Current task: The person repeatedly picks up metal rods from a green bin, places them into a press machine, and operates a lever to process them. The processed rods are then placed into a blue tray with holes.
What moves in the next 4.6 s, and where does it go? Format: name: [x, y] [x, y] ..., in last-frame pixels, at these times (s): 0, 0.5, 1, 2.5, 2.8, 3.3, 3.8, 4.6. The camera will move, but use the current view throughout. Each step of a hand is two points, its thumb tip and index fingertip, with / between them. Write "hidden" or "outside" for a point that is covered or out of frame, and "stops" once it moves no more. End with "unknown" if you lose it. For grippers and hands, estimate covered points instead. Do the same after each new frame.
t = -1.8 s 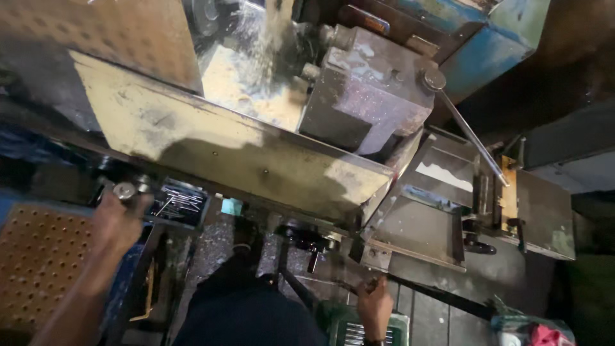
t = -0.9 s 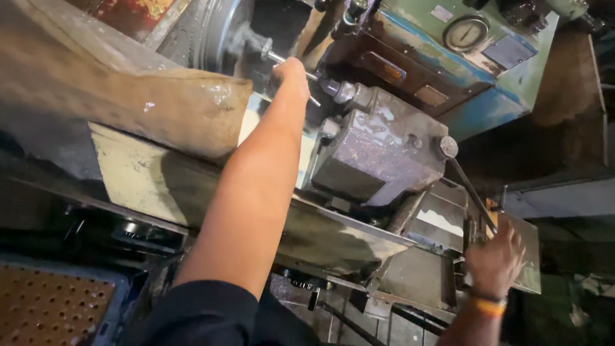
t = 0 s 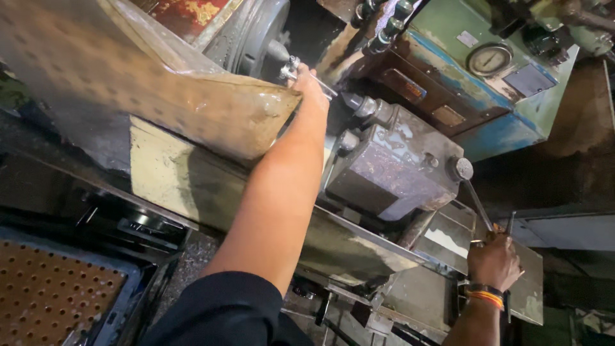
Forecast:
metal drive dog clamp: [286, 74] [288, 72] [285, 68] outside outside outside outside outside
shiny steel rod: [311, 87] [313, 85] [309, 83] outside outside outside outside outside
left hand: [303, 62]/[303, 64] [302, 59]/[301, 61] [298, 61]/[299, 62] outside outside outside outside outside
right hand: [484, 245]/[497, 241] [484, 252]/[503, 248] [472, 262]/[518, 250] outside outside outside outside outside

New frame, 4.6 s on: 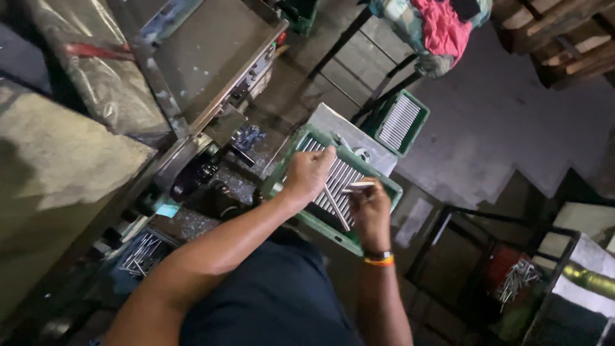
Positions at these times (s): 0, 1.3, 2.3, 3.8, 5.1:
flat metal snap gauge: [360, 185] [401, 192] hidden hidden hidden
metal drive dog clamp: [316, 158] [322, 172] [43, 260] outside [28, 318]
left hand: [336, 150]/[324, 174] [337, 165]/[326, 180] [67, 238]/[96, 243] outside [25, 292]/[43, 297]
right hand: [359, 191]/[357, 188] [372, 183]/[364, 180] [111, 259]/[117, 259] outside [13, 309]/[30, 314]

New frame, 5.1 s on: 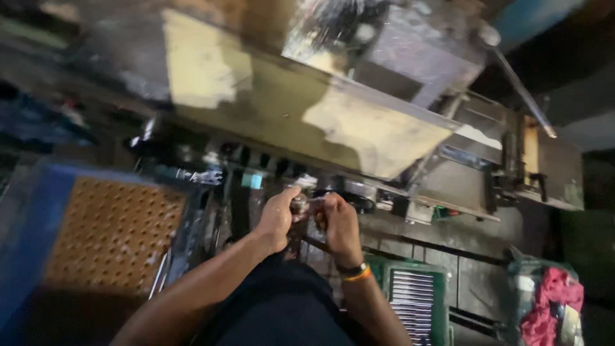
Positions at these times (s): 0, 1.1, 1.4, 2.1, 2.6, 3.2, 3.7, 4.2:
long steel lever handle: [524, 88] [524, 88] [524, 88] [500, 92] [501, 88] [503, 91] [506, 111] [506, 111]
small hex key: [317, 200] [469, 193] [481, 177] [536, 153] [543, 145] hidden hidden hidden
metal drive dog clamp: [299, 205] outside outside outside outside outside stops
shiny steel rod: hidden outside outside [330, 15] [318, 12] [315, 4] [369, 32] [464, 80]
shiny steel rod: hidden [404, 36] [344, 31] hidden hidden outside stops
left hand: [293, 191]/[299, 202] outside/[381, 3] outside outside [296, 12]/[299, 6] outside outside [474, 21]/[468, 32]
right hand: [330, 196]/[320, 205] [474, 182]/[466, 191] [477, 168]/[473, 159] [504, 133]/[518, 129] [508, 126]/[520, 126] [506, 134]/[547, 123] [416, 238]/[419, 239] [390, 248]/[396, 235]

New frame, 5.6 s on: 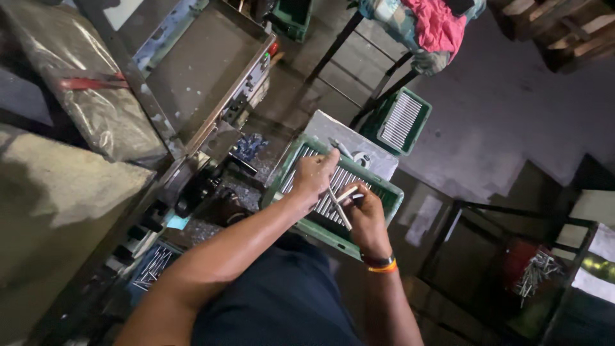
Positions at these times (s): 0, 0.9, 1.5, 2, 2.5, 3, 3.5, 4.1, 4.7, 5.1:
flat metal snap gauge: [347, 194] [397, 187] [389, 194] [389, 194] [389, 194] hidden hidden hidden hidden hidden
metal drive dog clamp: [321, 161] [303, 163] [301, 157] [300, 153] [189, 180] outside outside outside outside outside
shiny steel rod: [338, 207] [319, 205] [314, 189] [310, 176] [321, 175] hidden hidden hidden hidden hidden
left hand: [334, 153]/[329, 179] [318, 154]/[314, 172] [335, 182]/[316, 193] [284, 131]/[294, 148] [171, 160]/[179, 176] outside outside outside outside outside
right hand: [347, 205]/[344, 194] [397, 191]/[407, 188] [334, 184]/[326, 197] [317, 180]/[315, 174] [317, 182]/[322, 165] [266, 157]/[267, 142] outside outside outside outside

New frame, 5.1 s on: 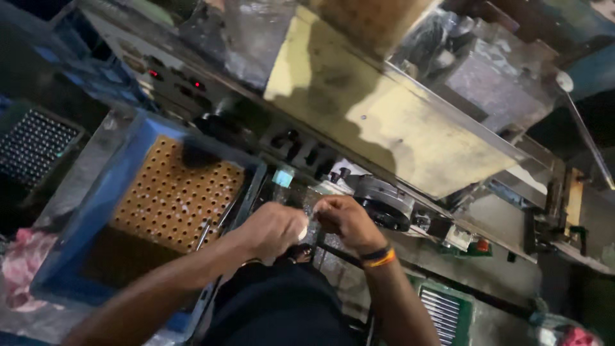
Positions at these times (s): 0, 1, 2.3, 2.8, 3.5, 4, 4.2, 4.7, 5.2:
long steel lever handle: [589, 139] [589, 139] [589, 139] [589, 139] [558, 135] [561, 135] [554, 135] [566, 142] [566, 142]
small hex key: [315, 211] [419, 251] [491, 221] [533, 209] [590, 193] [594, 193] [584, 199] hidden hidden
metal drive dog clamp: [302, 228] hidden outside [489, 10] [404, 22] outside outside stops
metal drive dog clamp: hidden hidden outside outside outside outside outside outside [450, 132]
shiny steel rod: hidden hidden outside [399, 18] [406, 51] [396, 28] [392, 22] hidden hidden
shiny steel rod: hidden hidden hidden [435, 40] [431, 20] [428, 6] outside stops
left hand: [304, 224]/[293, 232] [233, 158]/[225, 170] [505, 43]/[481, 65] [401, 11]/[394, 24] [394, 19]/[393, 26] [386, 2]/[383, 4] outside outside unknown
right hand: [320, 204]/[316, 216] [419, 250]/[421, 251] [489, 213]/[481, 217] [553, 182]/[548, 171] [560, 170]/[572, 168] [561, 171]/[575, 167] [560, 172]/[582, 171] [503, 233]/[523, 217] [430, 254]/[439, 245]

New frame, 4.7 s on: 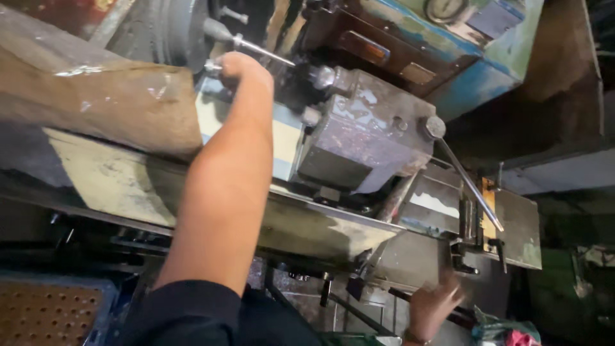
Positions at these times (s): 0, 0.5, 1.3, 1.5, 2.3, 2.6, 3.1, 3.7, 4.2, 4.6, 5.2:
metal drive dog clamp: [212, 66] [317, 223] outside outside outside outside outside outside outside [426, 339] outside
right hand: [429, 290]/[446, 270] [361, 325]/[370, 310] outside outside outside outside outside outside outside outside outside

